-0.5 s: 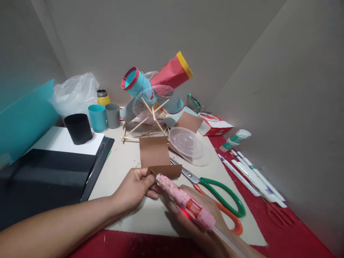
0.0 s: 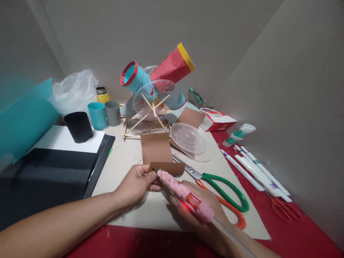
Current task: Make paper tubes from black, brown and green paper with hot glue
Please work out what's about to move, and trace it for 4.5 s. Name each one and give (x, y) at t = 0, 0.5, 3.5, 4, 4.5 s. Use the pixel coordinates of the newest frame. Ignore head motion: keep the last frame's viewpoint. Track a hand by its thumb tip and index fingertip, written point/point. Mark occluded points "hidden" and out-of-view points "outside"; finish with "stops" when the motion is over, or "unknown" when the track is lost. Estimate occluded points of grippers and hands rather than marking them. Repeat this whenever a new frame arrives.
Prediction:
pink hot glue gun: (184, 195) (184, 194) hidden (216, 188) hidden
left hand: (168, 172)/(165, 179) (169, 173)/(168, 177) (163, 168)/(165, 167) (165, 167)/(165, 168) (162, 165)/(165, 168)

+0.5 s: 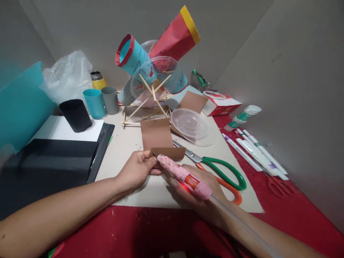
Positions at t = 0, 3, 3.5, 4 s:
pink hot glue gun: (184, 177) hidden (216, 170) hidden
left hand: (170, 158)/(168, 162) (163, 153)/(166, 153) stops

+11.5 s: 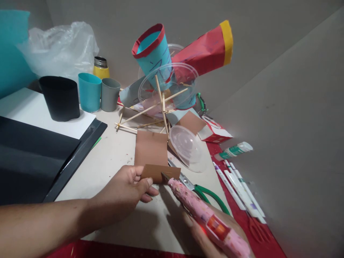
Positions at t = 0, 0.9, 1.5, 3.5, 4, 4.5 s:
pink hot glue gun: hidden (203, 216) (201, 216) (187, 216) (190, 217) (193, 217)
left hand: (159, 181)/(163, 178) (159, 180)/(164, 179) (157, 180)/(163, 180) (161, 187)/(161, 192) (162, 185)/(168, 185) (159, 186)/(166, 184)

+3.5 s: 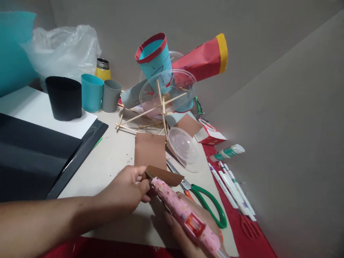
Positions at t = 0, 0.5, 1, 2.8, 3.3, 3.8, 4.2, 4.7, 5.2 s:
pink hot glue gun: (185, 214) (187, 214) (190, 214) (186, 212) (184, 211) (196, 213) (209, 216) (228, 204) (243, 193)
left hand: (160, 186)/(161, 190) (161, 184)/(167, 184) (159, 185)/(165, 183) (158, 185)/(164, 180) (158, 184)/(153, 180) (157, 177)/(155, 174) (156, 177)/(155, 172) (159, 177)/(154, 171) (160, 174)/(151, 166)

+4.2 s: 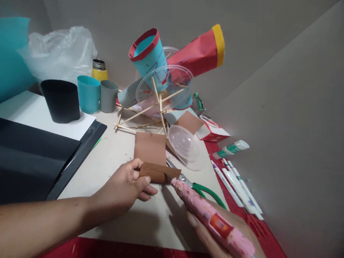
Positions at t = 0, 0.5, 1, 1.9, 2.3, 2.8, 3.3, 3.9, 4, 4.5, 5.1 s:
brown paper sheet: (152, 157) (153, 157) (155, 155) (155, 158) (153, 160) (157, 164) (152, 173) (151, 173) (151, 173) (151, 172) (158, 173)
pink hot glue gun: (210, 216) (229, 202) (244, 190) (230, 195) stops
left hand: (155, 177)/(154, 171) (157, 176)/(153, 170) (158, 174)/(150, 165) (155, 175)/(150, 167) (151, 175)/(149, 170) (148, 172)/(145, 173) (149, 175)/(149, 173) (150, 175)/(150, 171) (151, 175)/(151, 171) (153, 172)/(150, 172) (147, 165)/(145, 171)

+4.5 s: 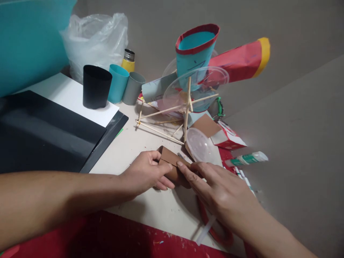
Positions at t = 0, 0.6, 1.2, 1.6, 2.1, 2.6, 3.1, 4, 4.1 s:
brown paper sheet: (173, 166) (180, 167) (182, 166) (187, 166) (199, 171) (211, 179) (191, 181) (182, 175) (182, 179)
left hand: (176, 166)/(171, 166) (170, 158)/(167, 164) (174, 159)/(172, 161) (179, 161)/(175, 161) (182, 163)/(174, 161) (173, 145)/(168, 158) (200, 186)/(172, 142) (188, 172)/(170, 139) (189, 175)/(171, 142)
right hand: (197, 179)/(178, 167) (233, 173)/(225, 177) (202, 168)/(206, 180) (205, 174)/(210, 185) (213, 178)/(210, 187) (231, 185)/(221, 195) (210, 196)/(190, 187) (237, 186)/(233, 177) (232, 192)/(228, 180)

